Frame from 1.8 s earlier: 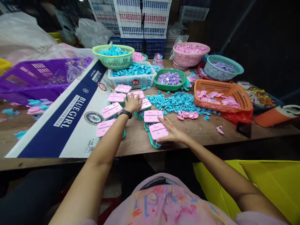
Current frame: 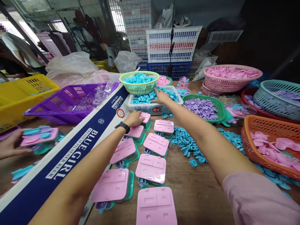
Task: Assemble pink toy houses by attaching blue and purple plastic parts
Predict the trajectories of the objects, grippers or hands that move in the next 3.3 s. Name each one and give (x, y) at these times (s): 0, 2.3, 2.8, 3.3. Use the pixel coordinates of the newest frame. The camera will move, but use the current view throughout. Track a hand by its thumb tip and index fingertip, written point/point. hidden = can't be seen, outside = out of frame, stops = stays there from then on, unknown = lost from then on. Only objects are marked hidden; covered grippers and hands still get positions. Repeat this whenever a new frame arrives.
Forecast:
small blue plastic part: hidden hidden (150, 118) (140, 114)

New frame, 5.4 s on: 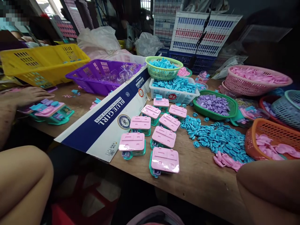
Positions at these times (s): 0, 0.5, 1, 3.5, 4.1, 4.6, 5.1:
small blue plastic part: hidden hidden (170, 108) (148, 105) (140, 115) (140, 117) (137, 116)
left hand: (48, 93)/(50, 93) (55, 93)/(64, 88) (150, 96)/(148, 87) (150, 115)/(149, 115) (138, 113)/(138, 115) (141, 122)/(137, 114) (129, 122)/(136, 116)

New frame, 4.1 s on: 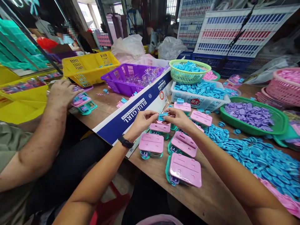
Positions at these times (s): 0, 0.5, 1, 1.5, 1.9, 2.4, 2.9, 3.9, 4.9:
small blue plastic part: (162, 117) (162, 119) (158, 118) (160, 118) (155, 119) (157, 117) stops
small blue plastic part: hidden hidden hidden hidden hidden hidden hidden (190, 109) (153, 133)
handful of blue plastic parts: hidden hidden hidden hidden hidden hidden (213, 90) (195, 119) (160, 129)
left hand: (162, 115)/(161, 117) (164, 125)/(160, 116) (151, 123)/(157, 118) (147, 127)/(160, 120) (146, 126)/(157, 120) (158, 121)/(164, 120) (170, 121)/(180, 120) (197, 112)/(193, 103) (142, 138)/(151, 133)
right hand: (161, 119)/(162, 115) (161, 120)/(163, 117) (159, 117)/(162, 121) (158, 117)/(161, 122) (156, 117)/(156, 120) (219, 101)/(216, 100) (209, 93)/(211, 87) (193, 107)/(190, 108) (159, 132)/(160, 133)

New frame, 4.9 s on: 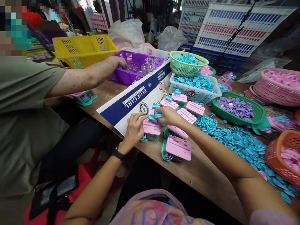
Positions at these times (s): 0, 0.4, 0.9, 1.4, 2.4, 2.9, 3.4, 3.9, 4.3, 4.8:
small blue plastic part: (152, 118) (146, 119) (146, 119) (148, 121) (146, 121) (146, 118) stops
small blue plastic part: hidden hidden hidden hidden hidden (178, 113) (189, 102) (196, 99) (196, 101) (201, 101)
handful of blue plastic parts: (158, 114) (153, 116) (152, 117) (154, 114) (154, 116) (183, 117) hidden hidden hidden (207, 114)
left hand: (142, 121)/(150, 117) (138, 127)/(148, 119) (137, 128)/(148, 120) (137, 127)/(148, 119) (137, 128)/(146, 121) (179, 116)/(177, 115) (185, 106)/(184, 106) (185, 103)/(195, 101) (185, 106)/(195, 105) (210, 120)/(211, 110)
right hand: (157, 117)/(158, 118) (153, 119)/(154, 120) (152, 121)/(152, 121) (151, 118)/(153, 119) (153, 119)/(152, 120) (175, 119)/(174, 114) (191, 104)/(192, 108) (200, 101)/(197, 101) (198, 103)/(195, 103) (207, 103)/(203, 104)

